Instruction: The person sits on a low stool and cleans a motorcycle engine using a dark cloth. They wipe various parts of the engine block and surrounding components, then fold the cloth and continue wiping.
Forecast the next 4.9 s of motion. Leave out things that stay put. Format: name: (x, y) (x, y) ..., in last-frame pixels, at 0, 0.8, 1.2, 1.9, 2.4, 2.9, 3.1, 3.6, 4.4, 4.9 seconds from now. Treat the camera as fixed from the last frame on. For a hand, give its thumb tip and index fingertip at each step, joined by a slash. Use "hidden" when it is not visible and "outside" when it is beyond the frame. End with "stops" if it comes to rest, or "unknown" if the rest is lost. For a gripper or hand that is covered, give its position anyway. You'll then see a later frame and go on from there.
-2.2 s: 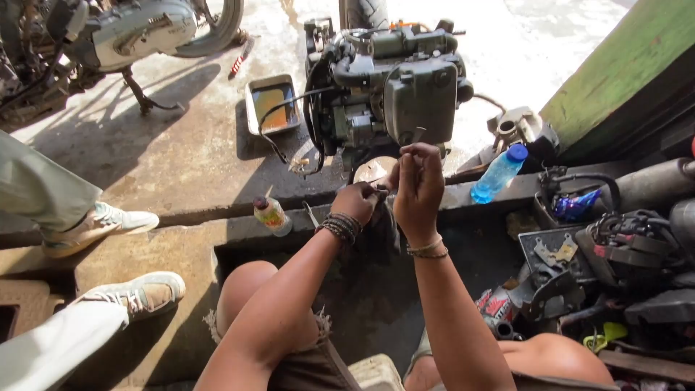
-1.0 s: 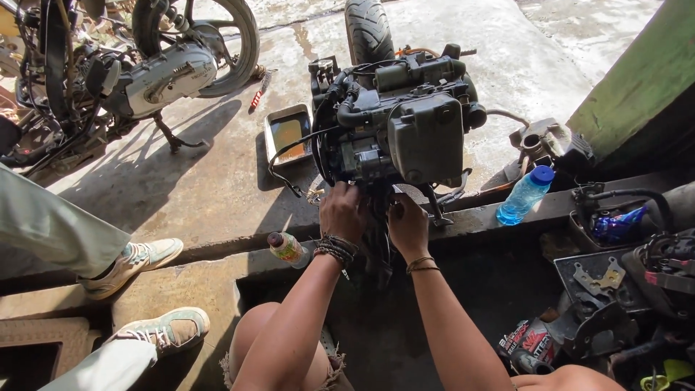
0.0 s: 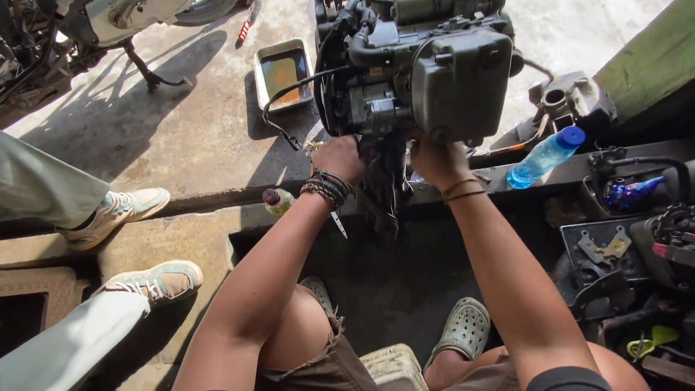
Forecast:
right hand: (414, 139)/(410, 138) (410, 150)/(397, 149) (410, 144)/(400, 139) (417, 156)/(406, 151) (410, 159)/(402, 153) (403, 155)/(395, 147) (411, 140)/(406, 141) (398, 144)/(404, 149) (410, 155)/(403, 148) (410, 148)/(403, 142)

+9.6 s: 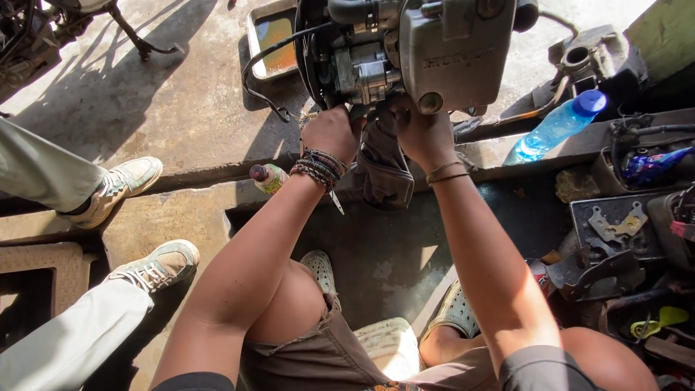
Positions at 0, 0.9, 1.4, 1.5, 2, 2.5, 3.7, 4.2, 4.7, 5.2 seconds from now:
dark cloth: (384, 161) (398, 158) (397, 160) (393, 158) (387, 158) (391, 162) (431, 169) (437, 167) stops
thin metal pick: hidden (431, 168) (423, 172) (414, 169) (408, 161) (418, 169) (467, 129) (482, 126) (511, 139) (541, 154)
left hand: (362, 120)/(343, 126) (360, 122)/(343, 126) (358, 123)/(343, 126) (358, 123)/(343, 128) (361, 122)/(345, 127) (352, 127)/(340, 132) (417, 108)/(421, 114) (433, 115)/(428, 115) (439, 112)/(434, 115) (439, 117)/(435, 120)
right hand: (403, 114)/(396, 108) (442, 115)/(449, 107) (438, 126)/(443, 115) (436, 126)/(441, 115) (424, 118)/(425, 111) (427, 131)/(421, 124) (455, 134)/(451, 128) (491, 124)/(494, 128) (476, 131)/(477, 137) (490, 130)/(490, 141)

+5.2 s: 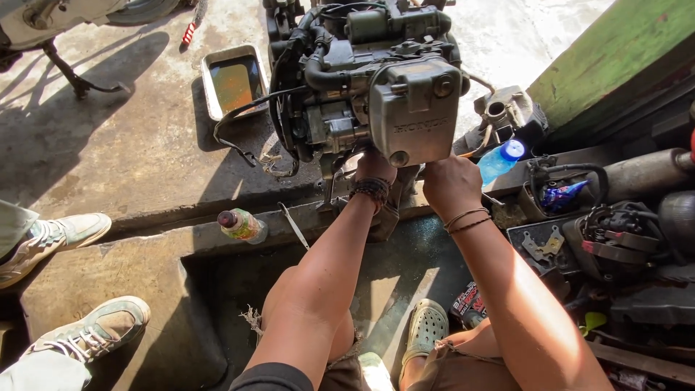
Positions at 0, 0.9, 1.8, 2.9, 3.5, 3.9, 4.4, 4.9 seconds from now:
dark cloth: (393, 204) (386, 204) (386, 210) (381, 205) (387, 212) (386, 212) stops
left hand: (390, 158)/(386, 161) (379, 153)/(383, 157) (385, 155)/(384, 162) (373, 150)/(377, 157) (383, 162)/(382, 163) (379, 158)/(379, 166) (384, 146)/(372, 155) (375, 156)/(377, 160)
right hand: (435, 172)/(436, 181) (421, 168)/(418, 177) (415, 169)/(413, 180) (406, 168)/(404, 180) (401, 170)/(395, 175) (402, 164)/(398, 176) (403, 173)/(395, 173) (407, 173)/(401, 168)

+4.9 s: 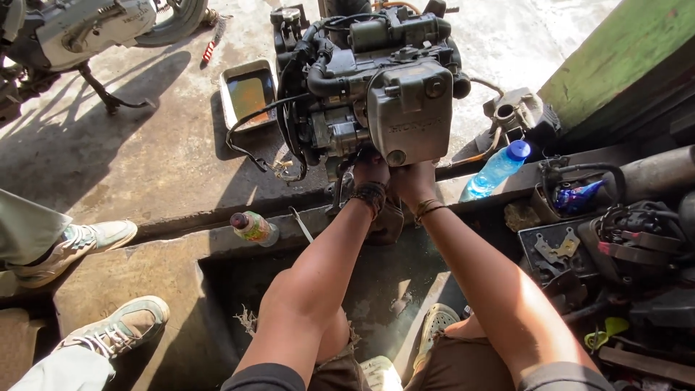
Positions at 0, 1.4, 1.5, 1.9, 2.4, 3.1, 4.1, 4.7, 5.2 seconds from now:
dark cloth: (389, 217) (404, 218) (404, 218) (392, 218) (389, 213) (384, 219) (379, 216) (376, 216) (371, 217)
left hand: (381, 160)/(383, 163) (406, 168)/(407, 175) (397, 165)/(399, 173) (380, 155)/(387, 168) (376, 151)/(381, 153) (376, 160)/(377, 163) (376, 162)/(376, 163) (373, 155)/(374, 155) (375, 152)/(372, 156)
right hand: (410, 174)/(404, 170) (420, 170)/(420, 174) (416, 165)/(416, 171) (403, 168)/(403, 175) (408, 170)/(405, 172) (391, 168)/(389, 171) (396, 166)/(392, 168) (391, 164)/(386, 161) (392, 162)/(391, 155)

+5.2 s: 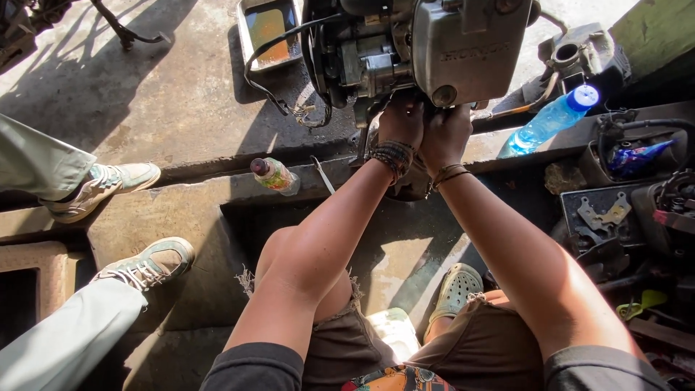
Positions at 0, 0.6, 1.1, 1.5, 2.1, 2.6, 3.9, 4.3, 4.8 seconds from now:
dark cloth: (412, 177) (406, 178) (405, 181) (405, 182) (420, 178) (422, 173) (426, 174) (423, 175) (428, 166)
thin metal pick: hidden hidden hidden hidden hidden hidden (443, 163) (452, 164) (453, 153)
left hand: (422, 102)/(417, 106) (424, 104)/(419, 102) (423, 100)/(422, 97) (424, 98)/(421, 96) (433, 101)/(434, 102) (433, 101)/(434, 102) (441, 105)/(435, 109) (452, 107)/(442, 111) (445, 94)/(446, 99)
right hand: (444, 115)/(443, 106) (441, 121)/(446, 103) (439, 122)/(443, 104) (442, 120)/(449, 98) (445, 113)/(457, 95) (447, 105)/(448, 98) (441, 134)/(439, 110) (453, 137)/(458, 119) (459, 152)/(465, 128)

